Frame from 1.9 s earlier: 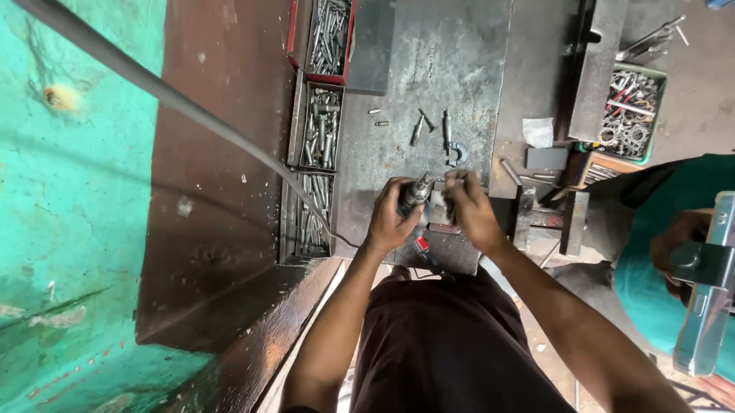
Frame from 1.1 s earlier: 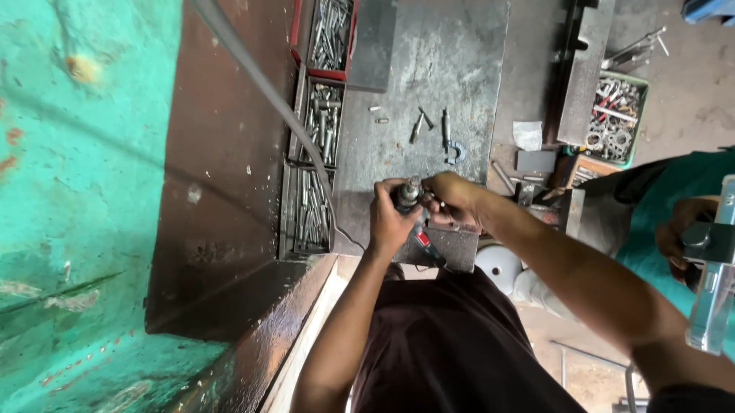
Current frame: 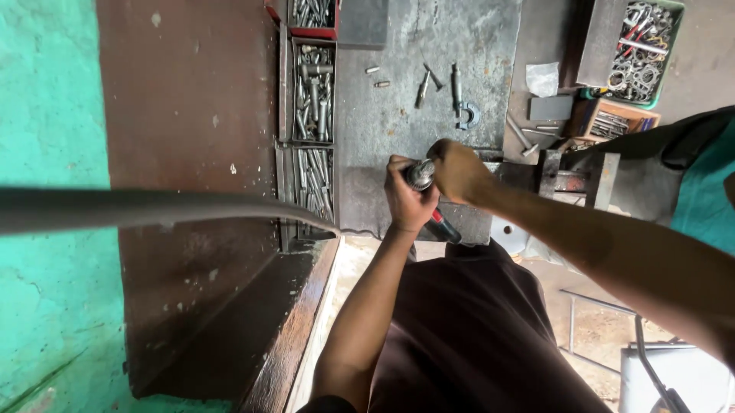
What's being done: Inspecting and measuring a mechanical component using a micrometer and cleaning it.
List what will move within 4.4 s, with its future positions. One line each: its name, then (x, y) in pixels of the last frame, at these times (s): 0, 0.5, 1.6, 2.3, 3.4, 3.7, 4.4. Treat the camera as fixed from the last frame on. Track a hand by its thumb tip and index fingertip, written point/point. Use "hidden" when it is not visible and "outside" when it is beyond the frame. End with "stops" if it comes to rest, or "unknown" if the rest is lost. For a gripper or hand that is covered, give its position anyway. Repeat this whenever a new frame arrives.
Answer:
blue-grey electric drill: (423, 187) (424, 185) (424, 186) (421, 189) (419, 190) (417, 202) (420, 191)
T-shaped chuck key: hidden hidden hidden (448, 174) (429, 167) (478, 171) hidden
tapered steel bit: (427, 168) (432, 165) (440, 176) hidden hidden hidden hidden
left hand: (433, 177)/(412, 163) (442, 176)/(412, 162) (434, 178)/(411, 161) (437, 184)/(420, 161) (434, 184)/(418, 167) (425, 205)/(421, 169) (432, 197)/(429, 165)
right hand: (436, 159)/(435, 163) (438, 152)/(441, 189) (429, 155)/(439, 169) (441, 193)/(443, 180) (419, 197)/(419, 176) (474, 178)/(471, 171) (452, 190)/(446, 186)

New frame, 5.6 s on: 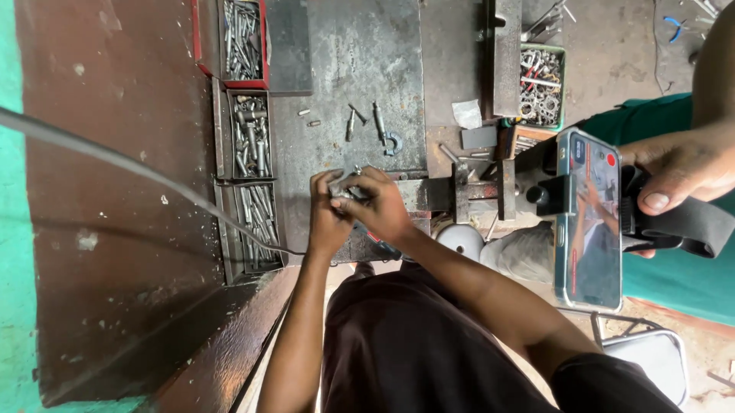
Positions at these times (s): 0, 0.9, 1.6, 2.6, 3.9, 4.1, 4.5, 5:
blue-grey electric drill: (347, 195) (354, 205) (348, 207) (358, 204) (365, 216) (363, 213) (356, 207) (359, 206)
T-shaped chuck key: (356, 171) (340, 159) (336, 165) stops
small cylindrical metal sleeve: (304, 112) (304, 112) (302, 115) (356, 181) (349, 190) (348, 191) (349, 196) (354, 195)
left hand: (357, 204)/(339, 180) (362, 206)/(346, 185) (366, 210)/(346, 186) (366, 202)/(341, 178) (354, 189)/(357, 186) (363, 191)/(356, 183) (368, 188)/(357, 190) (371, 186)/(361, 189)
right hand: (337, 204)/(341, 185) (341, 165)/(335, 156) (304, 119)/(305, 111) (361, 186)/(350, 173) (381, 238)/(390, 229) (382, 235)/(389, 227) (379, 237)/(384, 231) (378, 239)/(388, 235)

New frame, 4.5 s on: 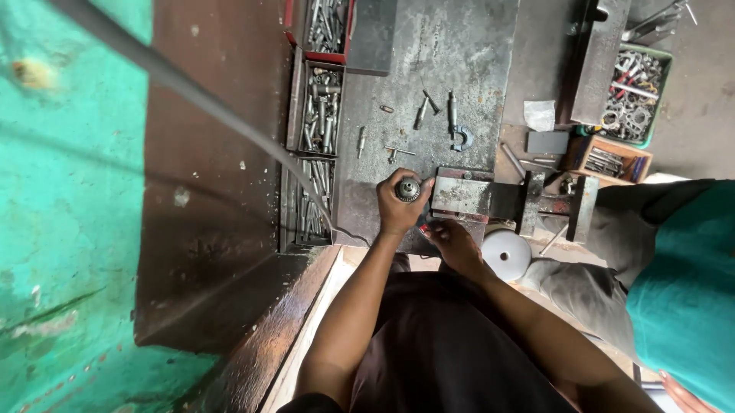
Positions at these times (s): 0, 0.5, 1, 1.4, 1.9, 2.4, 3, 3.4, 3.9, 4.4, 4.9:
blue-grey electric drill: (411, 198) (415, 198) (394, 211) (399, 208) (401, 207) (399, 208) (454, 148) (452, 125) (455, 104) (479, 101) (477, 103)
small cylindrical metal sleeve: (408, 187) (413, 186) (379, 213) (386, 208) (393, 206) (390, 211) (475, 147) (546, 152) (561, 123) (562, 104) (559, 107)
micrometer with blue frame: (456, 126) (456, 126) (456, 126) (456, 126) (424, 115) (412, 111) (398, 106) stops
stepped steel punch: (420, 114) (420, 114) (420, 114) (420, 114) (408, 115) (377, 100) stops
small engine valve: (432, 102) (432, 102) (432, 102) (432, 102) (425, 93) (413, 85) (398, 76) stops
dark piece of sandpaper: hidden hidden hidden hidden hidden hidden (525, 80) (583, 100) (578, 130) (558, 121) (560, 121)
left hand: (429, 182)/(418, 182) (433, 180)/(422, 182) (407, 198)/(395, 194) (414, 197)/(399, 191) (418, 195)/(404, 188) (415, 199)/(403, 189) (461, 160)/(458, 139) (516, 137)/(517, 132) (521, 111)/(529, 100) (458, 130)/(429, 104) (457, 129)/(432, 100)
right hand: (428, 232)/(433, 226) (427, 234)/(437, 232) (406, 157)/(417, 148) (389, 124)/(384, 118) (421, 121)/(431, 115) (339, 8)/(352, 11) (523, 79)/(526, 70) (597, 88)/(595, 98) (592, 112)/(582, 117) (567, 110)/(555, 112) (561, 113)/(553, 114)

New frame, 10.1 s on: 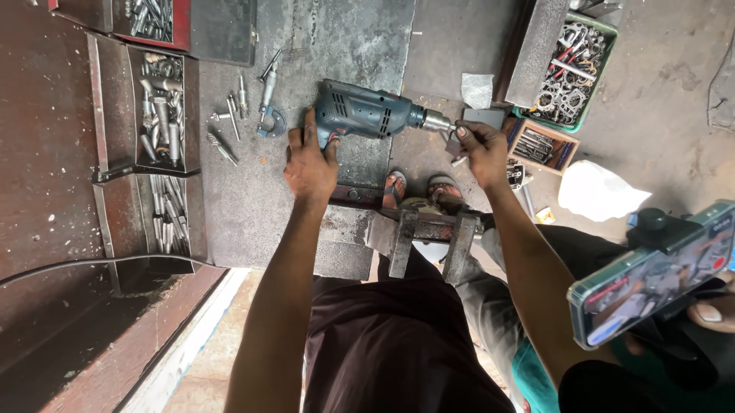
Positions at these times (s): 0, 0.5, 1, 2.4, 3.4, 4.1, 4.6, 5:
dark piece of sandpaper: (456, 141) (458, 137) (461, 137) (459, 144) (455, 141) (454, 138) (456, 140) (471, 122)

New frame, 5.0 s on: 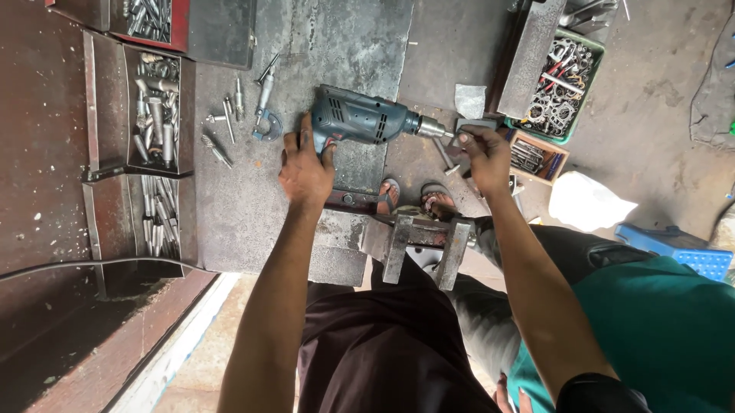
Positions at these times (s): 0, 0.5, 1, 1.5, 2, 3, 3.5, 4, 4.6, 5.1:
dark piece of sandpaper: (465, 130) (446, 148) (449, 150) (465, 148) (472, 151) (471, 158) (467, 150) (451, 142) stops
right hand: (462, 137)/(462, 129) (450, 139)/(448, 130) (454, 138)/(451, 134) (498, 138)/(466, 136) (479, 151)/(479, 138) (477, 155)/(480, 148) (477, 139)/(472, 141) (446, 143)/(448, 129) stops

